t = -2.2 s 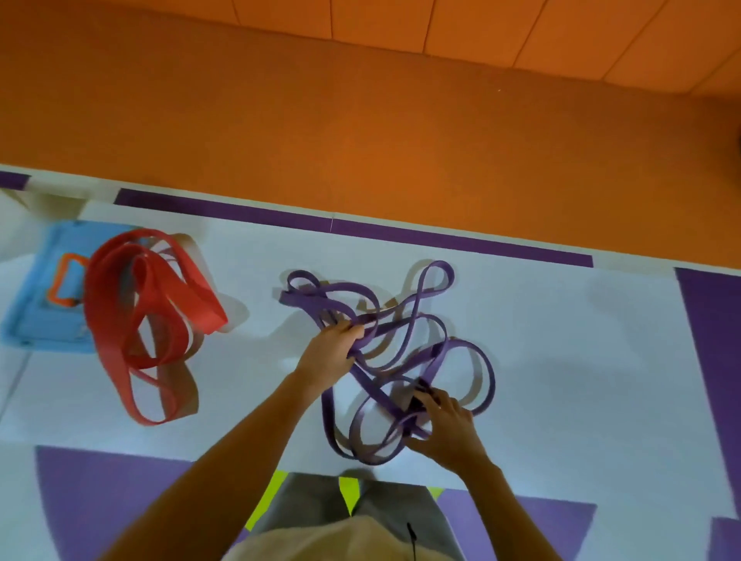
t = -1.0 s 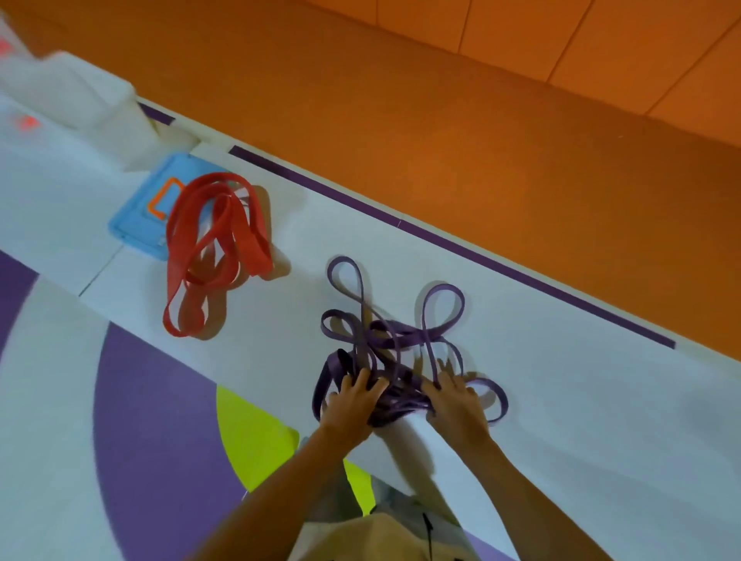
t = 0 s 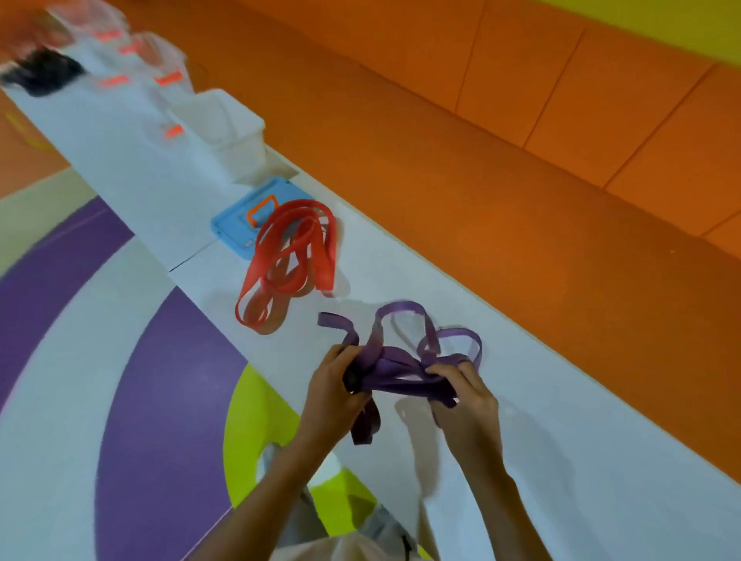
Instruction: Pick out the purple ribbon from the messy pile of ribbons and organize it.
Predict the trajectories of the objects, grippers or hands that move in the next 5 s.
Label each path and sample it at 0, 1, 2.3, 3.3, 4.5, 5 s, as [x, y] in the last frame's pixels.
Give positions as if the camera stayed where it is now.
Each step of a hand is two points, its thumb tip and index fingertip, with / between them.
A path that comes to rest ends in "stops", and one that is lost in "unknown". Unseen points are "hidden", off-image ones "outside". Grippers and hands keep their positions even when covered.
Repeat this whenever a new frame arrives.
purple ribbon: [397, 368] [111, 225] [32, 85] [125, 145] [118, 145] [121, 139]
left hand: [366, 390]/[372, 356] outside outside [42, 87]/[60, 68] [52, 102]/[74, 88] [48, 145]/[74, 138]
right hand: [434, 402]/[432, 373] [13, 217]/outside outside [75, 110]/[72, 99] [55, 115]/[80, 113] [39, 164]/[58, 164]

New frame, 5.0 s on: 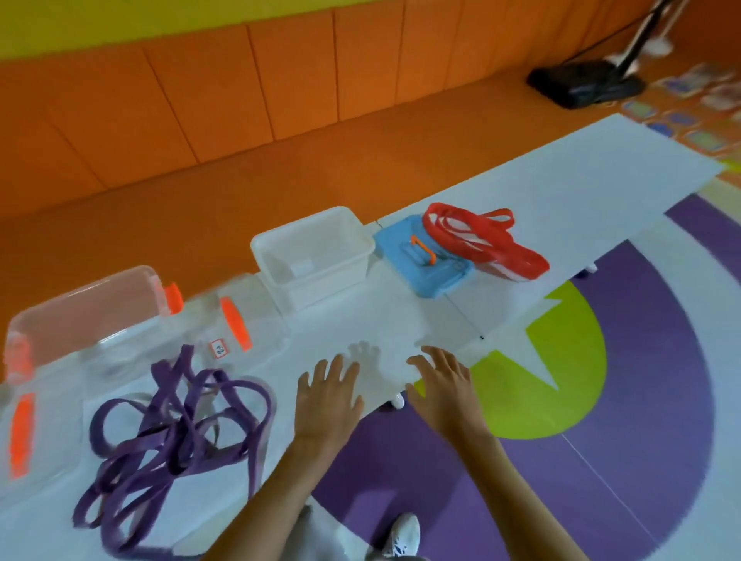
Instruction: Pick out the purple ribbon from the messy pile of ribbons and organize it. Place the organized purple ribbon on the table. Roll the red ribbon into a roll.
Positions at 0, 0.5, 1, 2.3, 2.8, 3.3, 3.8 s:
red ribbon: [480, 241] [480, 241] [480, 241] [474, 225] [488, 204] [464, 250] [394, 320]
left hand: [361, 392]/[356, 358] [462, 348]/[460, 323] [486, 258]/[485, 240] [478, 228]/[481, 218] [494, 204]/[494, 193] [476, 272]/[474, 257] [403, 351]/[401, 342]
right hand: [411, 390]/[413, 368] [518, 320]/[519, 303] [524, 271]/[524, 242] [507, 225]/[500, 219] [533, 200]/[529, 188] [512, 246]/[508, 231] [441, 310]/[433, 300]

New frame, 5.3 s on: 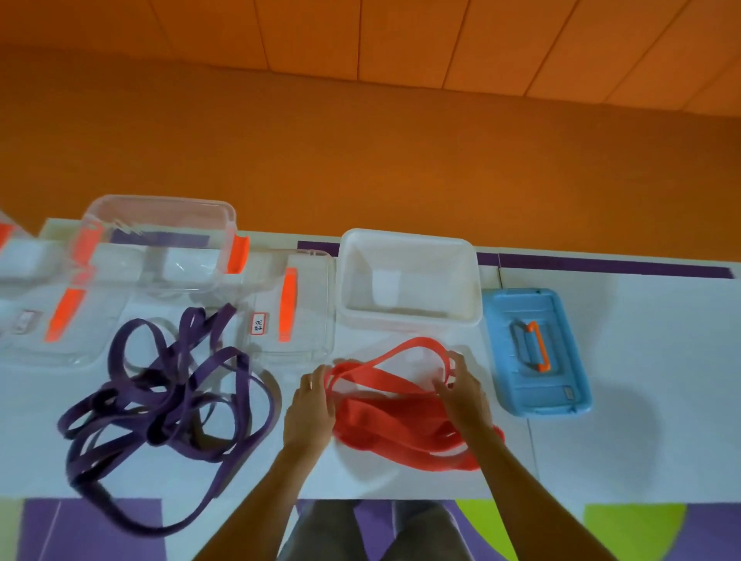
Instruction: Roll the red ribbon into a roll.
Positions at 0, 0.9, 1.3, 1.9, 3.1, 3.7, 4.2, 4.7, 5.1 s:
red ribbon: [396, 414] [410, 414] [423, 438] [418, 451] [447, 366] [442, 379] [438, 399] [438, 409] [427, 404]
left hand: [336, 389]/[328, 363] [338, 403]/[326, 379] [432, 424]/[409, 346] [417, 384]/[418, 353] [471, 375]/[466, 353] [460, 386]/[437, 353] [452, 416]/[428, 384] [437, 425]/[434, 396] [428, 418]/[426, 369]
right hand: [437, 371]/[447, 354] [464, 370]/[467, 354] [447, 374]/[452, 364] [419, 391]/[436, 373] [480, 353]/[461, 356] [476, 370]/[460, 339] [452, 413]/[448, 361] [455, 418]/[447, 377] [446, 419]/[449, 376]

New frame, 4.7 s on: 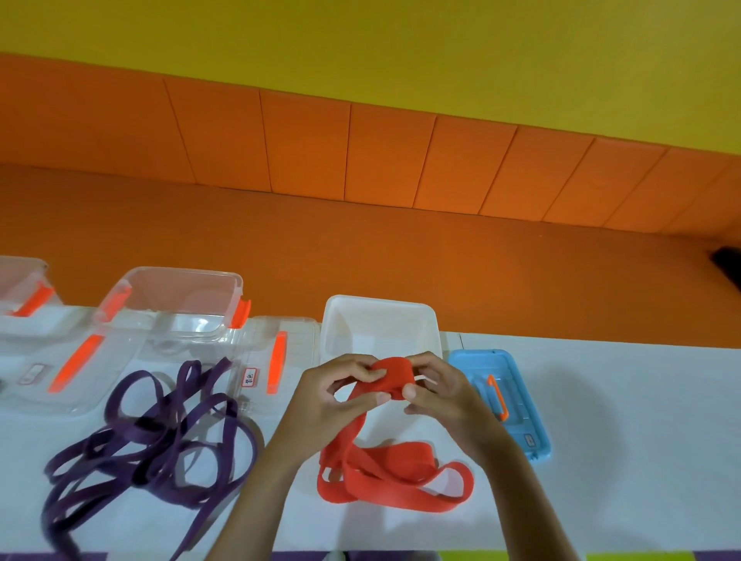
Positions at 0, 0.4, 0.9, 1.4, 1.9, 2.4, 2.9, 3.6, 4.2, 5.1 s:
red ribbon: [388, 382] [382, 386] [387, 373] [394, 328] [402, 348] [395, 367] [399, 382] [414, 389] [423, 371] [418, 355]
left hand: [386, 391]/[385, 371] [383, 397]/[380, 358] [398, 388]/[388, 340] [397, 341]/[391, 298] [403, 368]/[391, 325] [393, 386]/[385, 341] [403, 399]/[394, 347] [418, 416]/[408, 362] [422, 392]/[413, 345] [416, 363]/[399, 313]
right hand: [398, 383]/[396, 365] [396, 396]/[398, 366] [391, 381]/[395, 353] [405, 329]/[403, 310] [415, 361]/[412, 327] [405, 383]/[407, 348] [397, 399]/[399, 356] [430, 409]/[431, 369] [441, 386]/[436, 351] [432, 372]/[432, 329]

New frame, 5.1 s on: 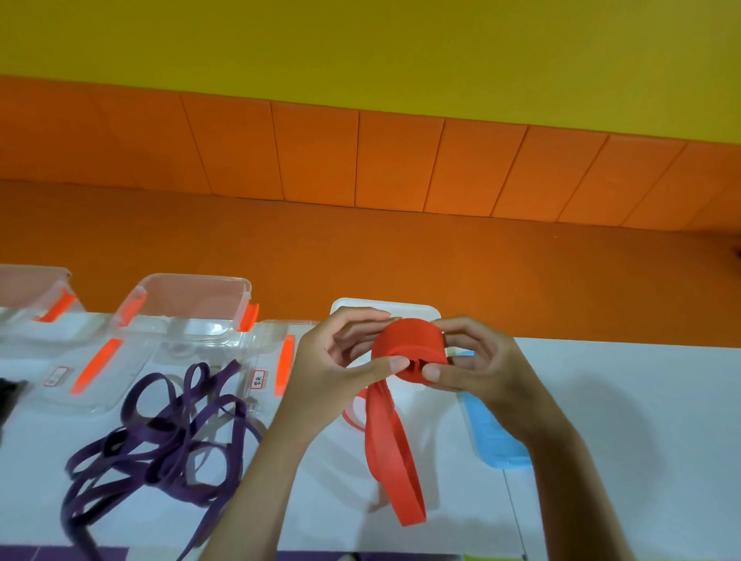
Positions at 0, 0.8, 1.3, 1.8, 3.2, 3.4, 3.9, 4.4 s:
red ribbon: [409, 350] [400, 359] [390, 340] [376, 342] [388, 343] [383, 330] [378, 341] [384, 343]
left hand: [406, 358]/[390, 310] [387, 372]/[375, 328] [350, 361]/[372, 332] [357, 336]/[355, 304] [379, 352]/[360, 312] [374, 348]/[357, 306] [379, 361]/[361, 306] [379, 359]/[373, 312]
right hand: [422, 367]/[425, 325] [407, 373]/[417, 338] [399, 355]/[412, 321] [388, 359]/[394, 319] [400, 351]/[404, 305] [399, 339]/[403, 307] [391, 355]/[398, 321] [396, 354]/[400, 326]

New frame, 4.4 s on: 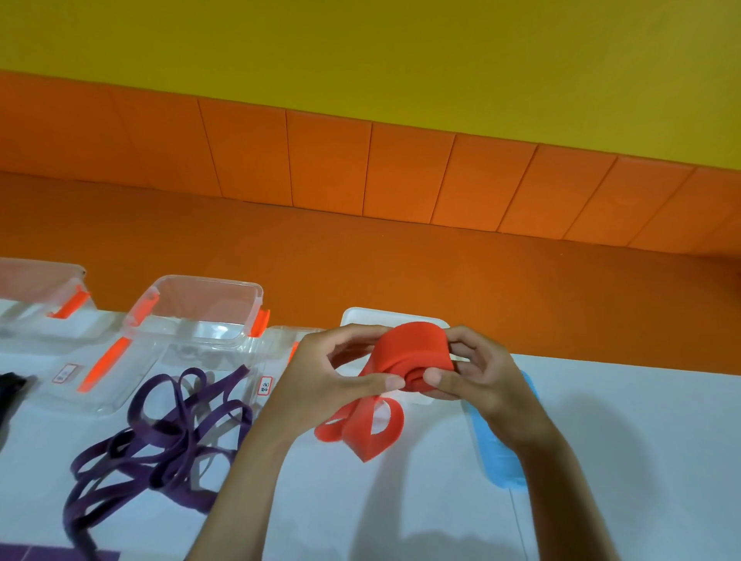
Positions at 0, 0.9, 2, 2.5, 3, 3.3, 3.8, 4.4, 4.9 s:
red ribbon: [410, 359] [406, 364] [424, 366] [428, 374] [429, 368] [412, 377] [419, 373] [425, 370] [414, 358]
left hand: [406, 374]/[401, 327] [405, 377]/[391, 330] [421, 379]/[402, 312] [421, 378]/[416, 331] [416, 374]/[407, 331] [404, 387]/[397, 355] [410, 380]/[401, 344] [419, 382]/[409, 338] [409, 372]/[394, 326]
right hand: [423, 370]/[424, 342] [418, 384]/[422, 336] [450, 375]/[444, 328] [436, 385]/[437, 346] [428, 377]/[439, 346] [423, 391]/[426, 345] [429, 381]/[431, 353] [429, 383]/[432, 345] [423, 362]/[419, 332]

